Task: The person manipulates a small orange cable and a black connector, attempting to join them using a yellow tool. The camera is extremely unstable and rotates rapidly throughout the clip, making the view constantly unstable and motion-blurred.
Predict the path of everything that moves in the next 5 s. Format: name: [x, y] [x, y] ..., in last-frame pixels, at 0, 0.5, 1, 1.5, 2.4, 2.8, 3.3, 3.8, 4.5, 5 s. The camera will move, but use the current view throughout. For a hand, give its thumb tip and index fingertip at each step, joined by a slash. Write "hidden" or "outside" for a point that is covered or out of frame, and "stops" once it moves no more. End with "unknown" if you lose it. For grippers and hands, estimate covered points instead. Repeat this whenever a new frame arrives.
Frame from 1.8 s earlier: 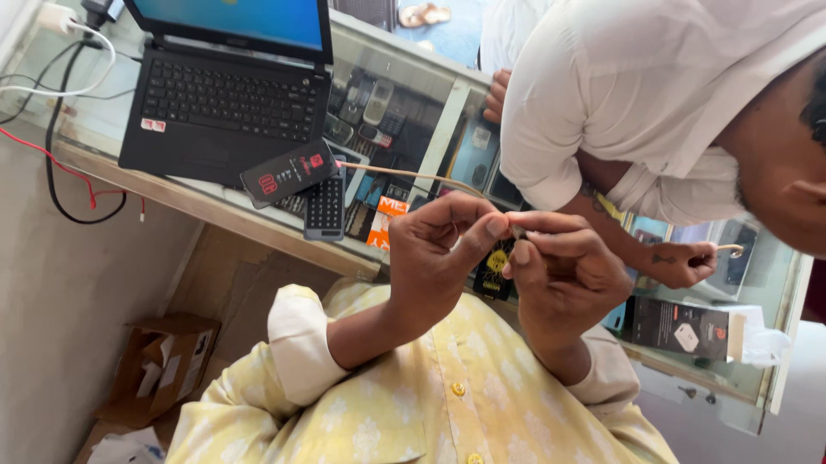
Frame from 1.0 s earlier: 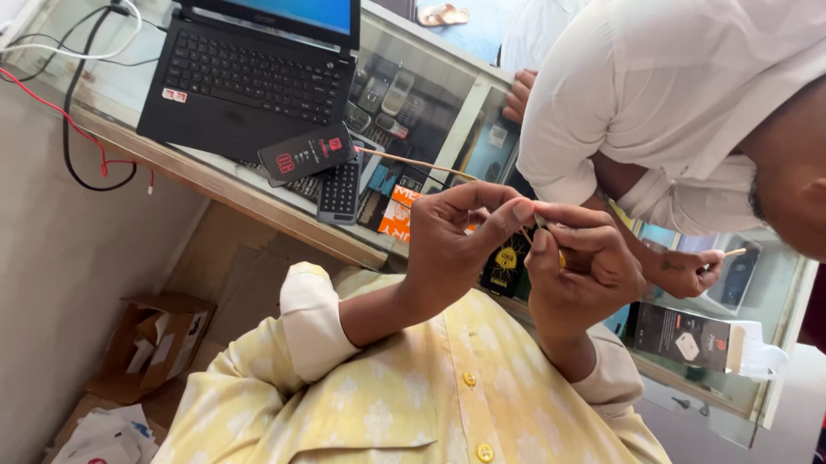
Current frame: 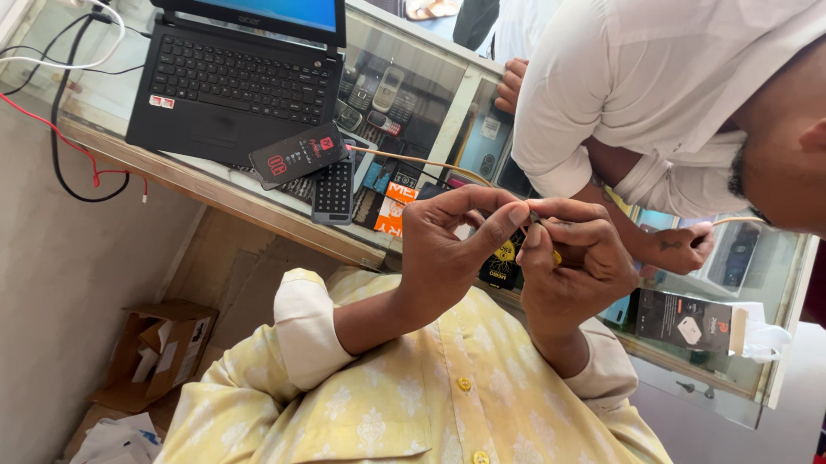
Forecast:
small black connector with orange flex cable: [533, 217] [522, 200] [524, 202] [523, 204] [525, 196] [524, 202] [548, 210] [552, 198] [565, 198] [562, 203]
small yellow-handled tool: [555, 256] [524, 259] [517, 261] [513, 262] [510, 252] [514, 258] [535, 265] [544, 257] [548, 248] [572, 242]
left hand: [516, 209]/[521, 209] [499, 190]/[506, 187] [505, 190]/[511, 188] [506, 193]/[514, 192] [510, 189]/[517, 186] [508, 192]/[517, 190] [532, 202]/[542, 199] [539, 190]/[550, 188] [557, 200]/[560, 184] [549, 198]/[554, 183]
right hand: [535, 222]/[549, 233] [538, 206]/[538, 216] [540, 208]/[543, 222] [537, 210]/[536, 224] [531, 201]/[538, 222] [532, 206]/[541, 226] [554, 216]/[560, 234] [559, 201]/[565, 224] [573, 203]/[571, 220] [561, 200]/[568, 219]

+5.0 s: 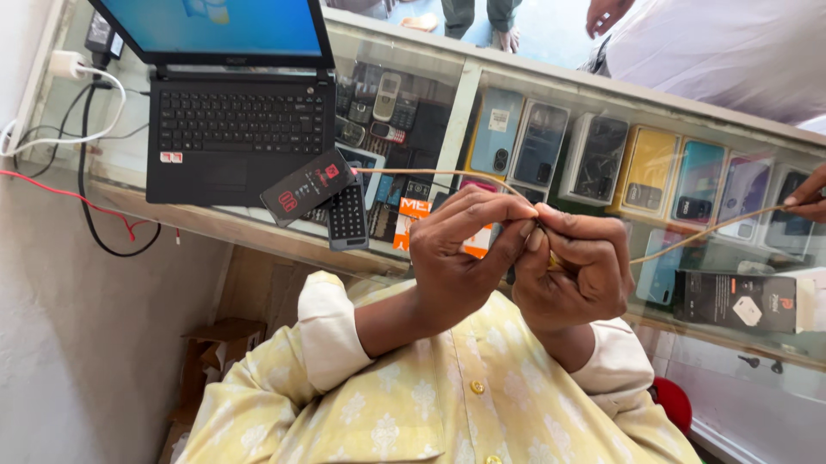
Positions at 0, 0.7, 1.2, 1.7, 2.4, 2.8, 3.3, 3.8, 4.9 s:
small black connector with orange flex cable: [537, 222] [540, 251] [553, 265] [555, 263] [556, 254] [553, 264] [546, 273] [553, 272] [555, 268]
small yellow-handled tool: [554, 260] hidden hidden hidden hidden hidden hidden hidden [593, 296]
left hand: [523, 218]/[524, 206] [528, 247]/[531, 237] [543, 261]/[546, 252] [543, 260]/[544, 247] [541, 252]/[540, 240] [544, 258]/[540, 253] [534, 265]/[533, 258] [540, 266]/[541, 257] [540, 265]/[547, 269]
right hand: [536, 219]/[549, 234] [539, 248]/[556, 260] [552, 265]/[566, 274] [556, 264]/[571, 272] [560, 259]/[565, 266] [550, 265]/[564, 278] [546, 274]/[560, 286] [555, 274]/[567, 283] [562, 272]/[568, 267]

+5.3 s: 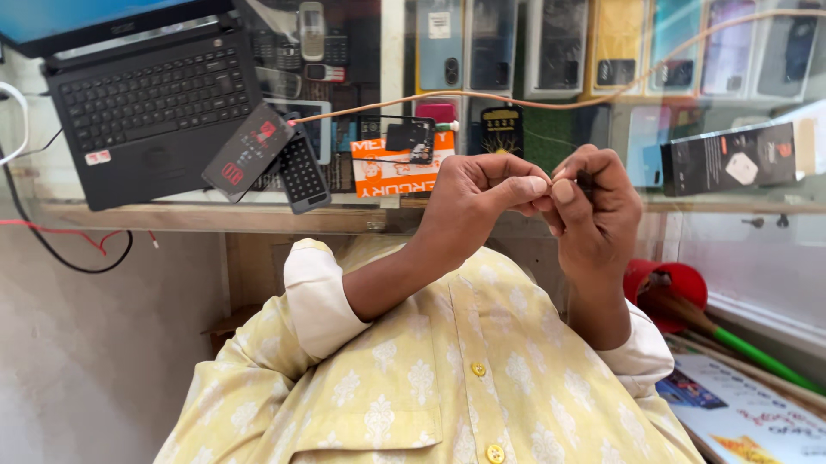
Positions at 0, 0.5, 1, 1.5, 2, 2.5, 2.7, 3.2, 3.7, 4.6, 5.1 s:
small black connector with orange flex cable: [550, 186] [561, 201] [571, 215] [488, 202] [451, 218] [449, 205] [444, 199] [442, 204] [434, 199] [449, 178] [458, 164]
small yellow-handled tool: [575, 211] [602, 239] [557, 229] [520, 220] [498, 211] [479, 204] [481, 195] [484, 199] [483, 203] [497, 183] [513, 172]
left hand: [535, 180]/[545, 185] [567, 227]/[556, 231] [561, 220]/[566, 206] [481, 198]/[484, 207] [442, 215]/[449, 222] [443, 204]/[448, 207] [437, 201]/[440, 199] [436, 204]/[440, 202] [417, 204]/[423, 200] [412, 165]/[410, 164] [446, 170]/[443, 161]
right hand: [564, 181]/[566, 180] [621, 207]/[612, 203] [577, 214]/[576, 212] [489, 202]/[498, 203] [456, 220]/[459, 213] [449, 202]/[455, 200] [447, 198]/[454, 194] [446, 204]/[451, 195] [445, 197]/[451, 194] [464, 176]/[469, 177] [472, 168]/[475, 162]

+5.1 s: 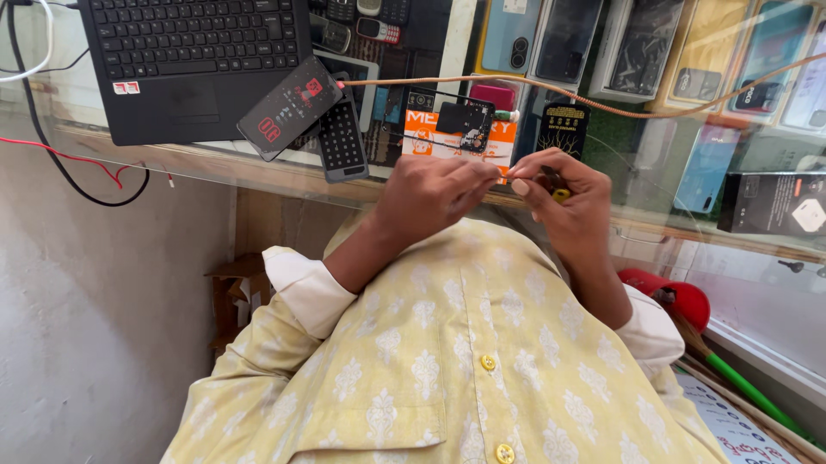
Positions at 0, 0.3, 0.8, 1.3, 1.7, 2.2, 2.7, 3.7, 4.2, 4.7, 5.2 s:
small black connector with orange flex cable: [505, 177] [519, 179] [515, 189] [502, 194] [498, 201] [506, 207] [501, 214] [499, 226] [495, 219] [502, 218] [496, 217]
small yellow-handled tool: [560, 195] [576, 199] [573, 209] [566, 214] [566, 226] [570, 230] [546, 243] [559, 241] [564, 245] [567, 237] [564, 238]
left hand: [492, 183]/[491, 173] [512, 182]/[510, 169] [507, 191]/[505, 180] [499, 202]/[496, 168] [500, 208]/[493, 157] [503, 217]/[499, 164] [500, 224]/[494, 172] [491, 233]/[474, 204] [493, 227]/[480, 178] [496, 232]/[488, 169] [494, 231]/[483, 174]
right hand: [517, 182]/[522, 176] [528, 182]/[535, 175] [523, 191]/[533, 184] [511, 196]/[524, 189] [509, 205]/[523, 200] [517, 208]/[529, 205] [506, 214]/[521, 213] [501, 225]/[520, 220] [502, 220]/[517, 215] [516, 217]/[528, 211] [509, 219]/[518, 212]

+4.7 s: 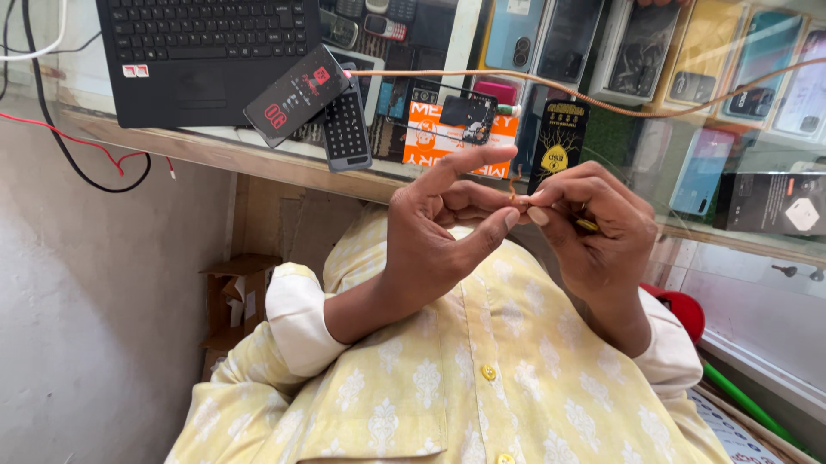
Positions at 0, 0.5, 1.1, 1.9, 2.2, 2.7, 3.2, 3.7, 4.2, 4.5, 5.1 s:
small black connector with orange flex cable: [519, 201] [512, 200] [509, 200] [511, 203] [508, 203] [503, 201] [506, 198] [524, 201] [528, 215] [533, 219] [516, 198]
small yellow-handled tool: [586, 223] [583, 224] [574, 220] [574, 218] [575, 226] [570, 229] [575, 224] [595, 225] [608, 240] [616, 248] [593, 220]
left hand: [513, 214]/[505, 147] [511, 214]/[500, 153] [505, 208]/[500, 152] [509, 211]/[503, 157] [506, 212]/[504, 154] [503, 211]/[497, 156] [500, 211]/[495, 158] [510, 214]/[514, 193] [515, 233]/[516, 214] [520, 233]/[524, 213] [502, 211]/[506, 193]
right hand: [533, 202]/[545, 196] [524, 204]/[535, 197] [520, 207]/[534, 204] [516, 206]/[530, 202] [515, 211]/[531, 207] [513, 212]/[526, 204] [518, 205]/[533, 197] [532, 205]/[547, 193] [533, 219]/[555, 209] [540, 216]/[562, 209] [523, 202]/[540, 192]

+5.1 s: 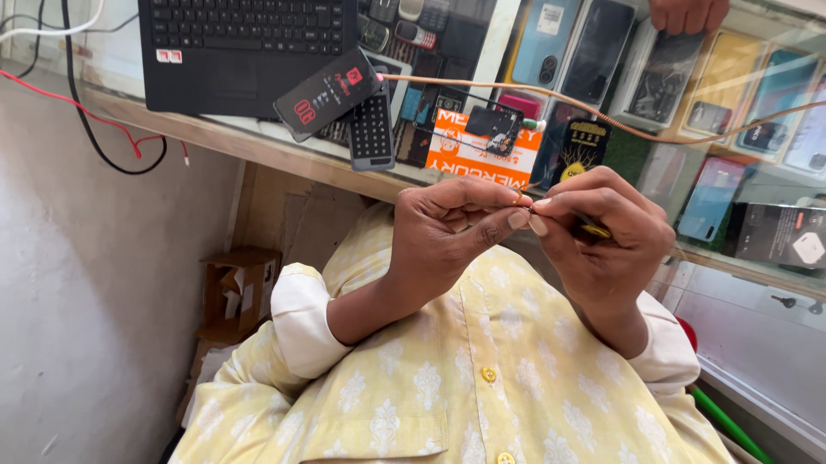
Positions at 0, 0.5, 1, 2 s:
small yellow-handled tool: [595, 229] [542, 241] [560, 227] [576, 189]
left hand: [513, 216]/[517, 200] [509, 203]/[517, 189] [502, 200]/[509, 188] [458, 184]/[462, 177]
right hand: [532, 210]/[548, 202] [560, 196]/[554, 192] [572, 182]/[562, 177] [551, 172]/[554, 174]

